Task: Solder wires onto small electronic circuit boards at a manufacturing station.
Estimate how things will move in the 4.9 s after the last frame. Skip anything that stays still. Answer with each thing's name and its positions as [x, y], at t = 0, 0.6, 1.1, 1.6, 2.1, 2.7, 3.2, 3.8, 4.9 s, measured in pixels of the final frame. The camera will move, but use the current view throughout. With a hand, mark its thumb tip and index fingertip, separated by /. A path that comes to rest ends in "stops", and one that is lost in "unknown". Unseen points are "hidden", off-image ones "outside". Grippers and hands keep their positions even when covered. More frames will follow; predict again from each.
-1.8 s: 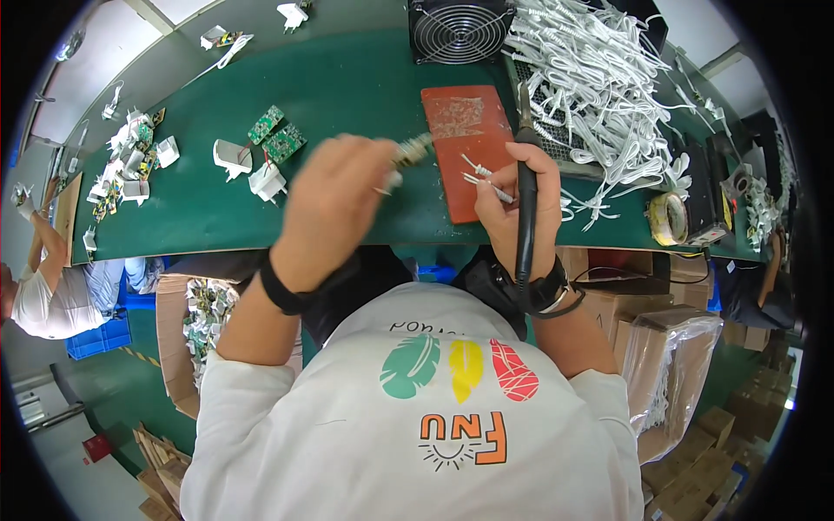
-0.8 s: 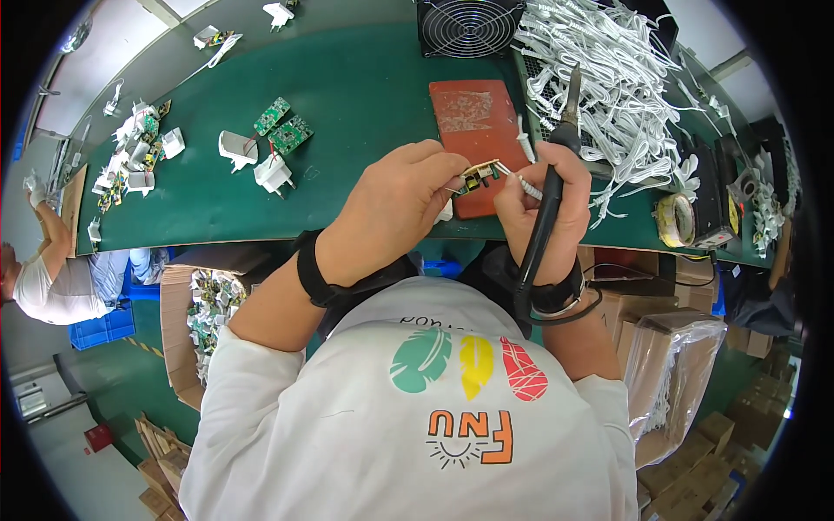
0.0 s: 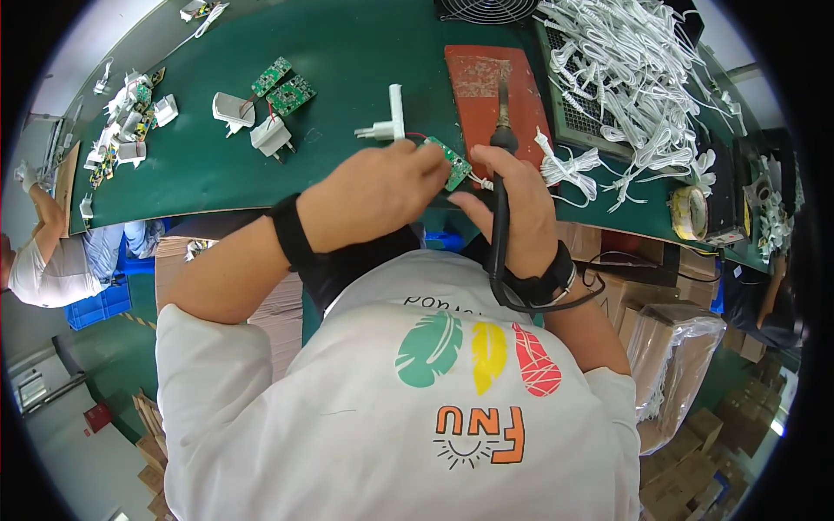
black soldering iron: [502, 176] [518, 180] [527, 172] [554, 159] [571, 154] [577, 159] [580, 155] [576, 157] [541, 187]
green circuit board wired to white plug: [440, 156] [437, 186] [459, 177] [472, 152] [486, 154] [487, 156] [489, 153] [491, 145] [447, 160]
bundled white cable: [563, 169] [565, 169] [574, 166] [593, 154] [525, 155] [526, 156] [555, 166] [541, 132] [572, 179]
left hand: [423, 192]/[433, 177] [431, 221]/[446, 208] [442, 193]/[464, 161] [464, 174]/[492, 131] [476, 158]/[500, 141] [475, 159]/[497, 142] [481, 164]/[501, 141] [475, 158]/[506, 126] [451, 161]/[447, 145]
right hand: [473, 193]/[481, 152] [490, 187]/[499, 146] [490, 179]/[503, 137] [512, 161]/[527, 117] [528, 158]/[537, 109] [527, 157]/[548, 109] [524, 152]/[555, 108] [523, 148]/[552, 108] [512, 198]/[521, 154]

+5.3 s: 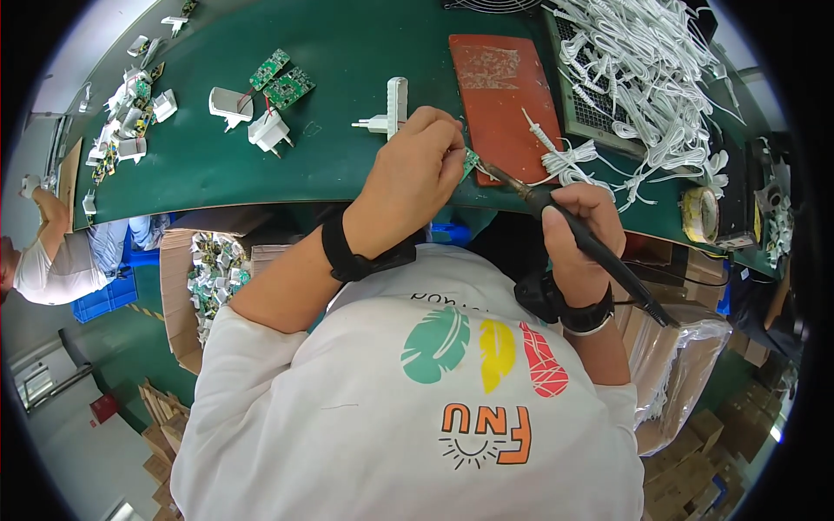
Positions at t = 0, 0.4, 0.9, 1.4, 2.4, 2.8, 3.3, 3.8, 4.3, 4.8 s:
black soldering iron: [573, 228] [572, 224] [575, 217] [602, 219] [625, 158] [568, 141] [570, 153] [590, 160] [584, 158] [568, 172]
green circuit board wired to white plug: [463, 158] [463, 157] [464, 157] [464, 160] outside stops
green circuit board wired to white plug: [252, 86] [252, 86] [252, 86] [252, 86] [252, 86] [318, 98] [414, 128] [489, 150] [500, 147] [498, 147]
bundled white cable: hidden hidden hidden hidden [593, 157] [530, 121] [526, 142] [537, 146] [534, 150] [612, 173]
left hand: [456, 154]/[454, 147] [458, 154]/[456, 147] [461, 151]/[457, 146] [459, 148]/[457, 140] outside [290, 60]/[275, 54] [429, 188]/[450, 164] [475, 152]/[485, 131] [491, 141]/[497, 126] [491, 138]/[498, 121]
right hand: [546, 212]/[556, 187] [545, 208]/[546, 190] [547, 198]/[553, 184] [578, 193]/[598, 172] [604, 142]/[627, 110] [534, 128]/[548, 89] [532, 150]/[551, 104] [543, 151]/[575, 100] [536, 155]/[572, 102] [531, 150]/[565, 109]

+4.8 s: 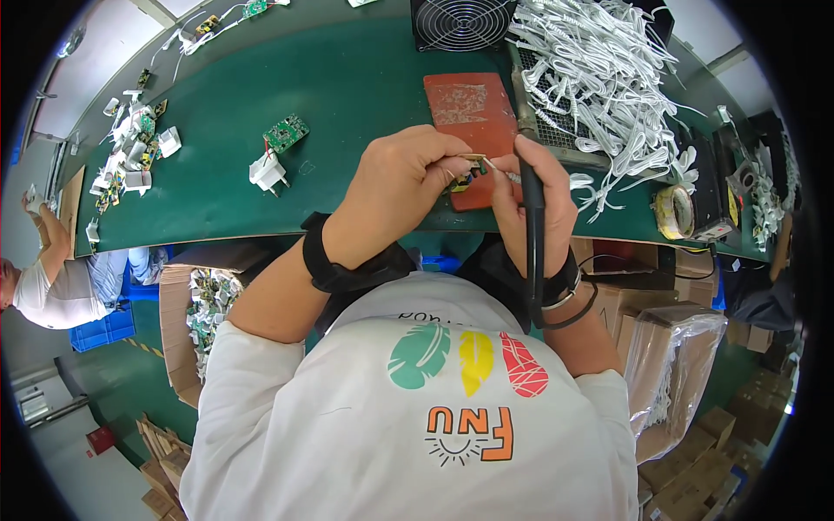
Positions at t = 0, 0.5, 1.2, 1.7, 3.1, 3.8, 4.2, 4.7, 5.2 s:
black soldering iron: [533, 189] [520, 176] [470, 199] [555, 234] [550, 227] [699, 217] [605, 217] [646, 190] [540, 174]
green circuit board wired to white plug: [465, 173] [458, 161] [436, 186] [437, 184] [439, 188] [395, 171] [275, 47] [270, 18] [270, 18]
green circuit board wired to white plug: [278, 150] [278, 150] [278, 150] [278, 150] [278, 150] [278, 150] [278, 150] [287, 142] [389, 166]
bundled white cable: [573, 184] [560, 181] [538, 200] [545, 194] [545, 194] [542, 197] [445, 123] [243, 36] [243, 36]
bundled white cable: hidden hidden hidden hidden hidden hidden hidden [624, 169] [497, 167]
left hand: [462, 166]/[467, 151] [451, 181]/[462, 164] [426, 200]/[430, 190] [433, 178]/[427, 175] [438, 173]/[434, 171] [484, 201]/[481, 195] outside [291, 135]/[281, 134] [398, 197]/[421, 164]
right hand: [499, 174]/[524, 133] [488, 172]/[504, 129] [452, 207]/[454, 158] [522, 218]/[520, 182] [522, 212]/[514, 194] [692, 205]/[700, 179] [598, 210]/[608, 180] [612, 161]/[646, 133] [494, 171]/[516, 121]

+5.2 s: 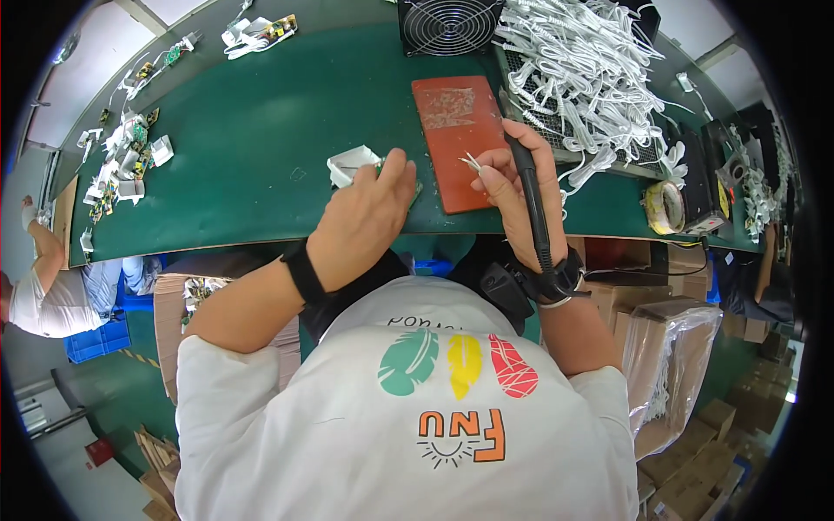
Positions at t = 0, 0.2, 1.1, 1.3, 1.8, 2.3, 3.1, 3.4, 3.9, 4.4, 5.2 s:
black soldering iron: [528, 176] [535, 173] [511, 181] [508, 173] [467, 181] [458, 192] [531, 233] [531, 233] [531, 229] [618, 199] [561, 221]
green circuit board wired to white plug: [378, 172] [439, 169] [451, 185] [455, 174] [405, 170] [421, 188] [426, 189] [426, 190] [424, 187] [390, 173] [200, 27]
bundled white cable: [485, 171] [489, 172] [560, 223] [491, 171] [535, 212] [532, 216] [486, 199] [486, 199] [486, 199] [528, 213] [215, 1]
left hand: [388, 203]/[410, 169] [423, 182]/[436, 149] [453, 183]/[448, 173] [450, 184]/[447, 172] [413, 202]/[413, 191] [419, 204]/[423, 189] [420, 184]/[418, 181] [419, 184]/[417, 181] [429, 182]/[427, 177] [453, 194]/[451, 188] [163, 71]/[158, 75]
right hand: [482, 175]/[503, 125] [484, 177]/[513, 125] [489, 183]/[491, 145] [486, 172]/[490, 135] [454, 193]/[454, 147] [438, 210]/[439, 160] [508, 223]/[501, 205] [508, 223]/[502, 204] [506, 218]/[500, 202] [600, 193]/[606, 171] [555, 201]/[556, 176]

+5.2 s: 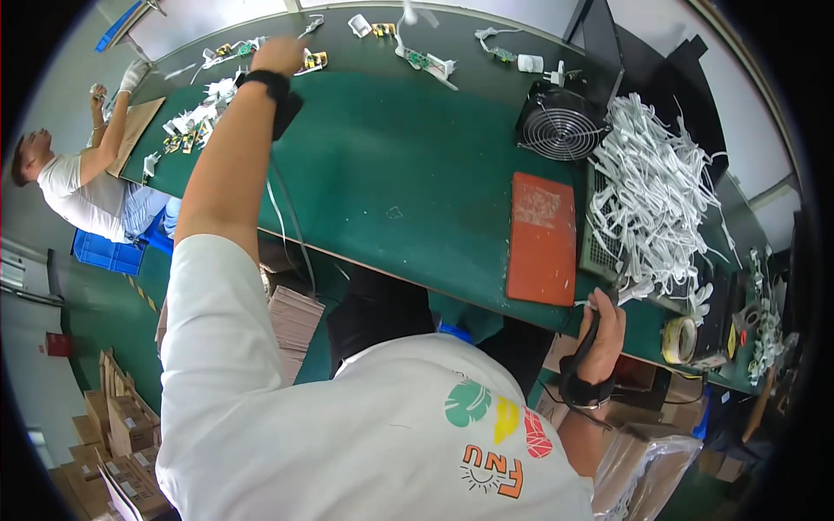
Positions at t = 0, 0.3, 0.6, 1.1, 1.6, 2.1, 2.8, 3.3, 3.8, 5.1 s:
black soldering iron: [593, 328] [634, 314] [634, 270] [564, 268] [584, 282] [589, 290] [589, 289] [596, 286] [597, 288] [545, 277]
green circuit board wired to white plug: hidden hidden hidden [405, 151] [460, 247] [481, 257] [473, 255] [530, 276] [541, 273] [498, 241]
green circuit board wired to white plug: hidden [277, 128] [365, 152] [402, 174] stops
bundled white cable: [586, 303] [608, 299] [593, 277] [591, 284] [610, 295] [617, 294] [617, 297] [578, 296] [575, 294] [589, 283]
left hand: [299, 52]/[291, 53] [274, 115]/[270, 117] [340, 147]/[344, 139] [402, 159]/[399, 138] [477, 287]/[492, 273] [526, 279]/[535, 271] [491, 287]/[504, 268] [525, 277]/[531, 267] [526, 278]/[539, 268] [489, 278]/[502, 270]
right hand: [593, 310]/[602, 290] [612, 299]/[642, 278] [598, 270]/[632, 234] [530, 273]/[553, 236] [546, 274]/[576, 241] [558, 277]/[582, 250] [556, 278]/[585, 248] [562, 279]/[595, 250] [559, 277]/[596, 253] [521, 282]/[543, 251]

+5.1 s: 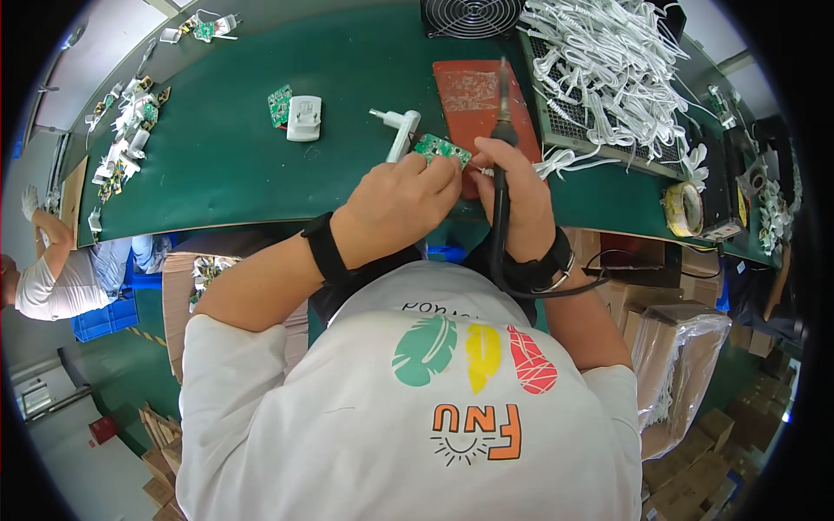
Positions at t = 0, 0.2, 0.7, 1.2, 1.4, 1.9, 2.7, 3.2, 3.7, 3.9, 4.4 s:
black soldering iron: [502, 169] [495, 182] [500, 190] [554, 225] [555, 218] [559, 215] [693, 179] [621, 162] [729, 202] [627, 171] [625, 185]
green circuit board wired to white plug: [433, 146] [426, 161] [440, 174] [445, 173] [446, 173] [448, 173] [408, 162] [312, 77] [227, 18] stops
green circuit board wired to white plug: [294, 113] [294, 113] [294, 113] [294, 113] [294, 113] [294, 113] [294, 113] [294, 113] [294, 113] [293, 128] [309, 130]
bundled white cable: hidden hidden hidden hidden hidden hidden hidden hidden [681, 166] [566, 156] [553, 160]
left hand: [437, 190]/[449, 177] [427, 205]/[437, 193] [444, 175]/[440, 167] [441, 170]/[439, 167] [444, 171]/[440, 169] [444, 168]/[440, 166] [491, 187]/[488, 181] outside [278, 92]/[263, 99] [305, 102]/[296, 97] [309, 110]/[308, 97]
right hand: [478, 184]/[488, 141] [464, 202]/[471, 157] [477, 198]/[483, 154] [530, 212]/[523, 192] [528, 211]/[520, 194] [534, 205]/[526, 188] [689, 171]/[695, 151] [605, 140]/[627, 113] [676, 172]/[711, 151] [605, 171]/[621, 130] [579, 181]/[600, 123]

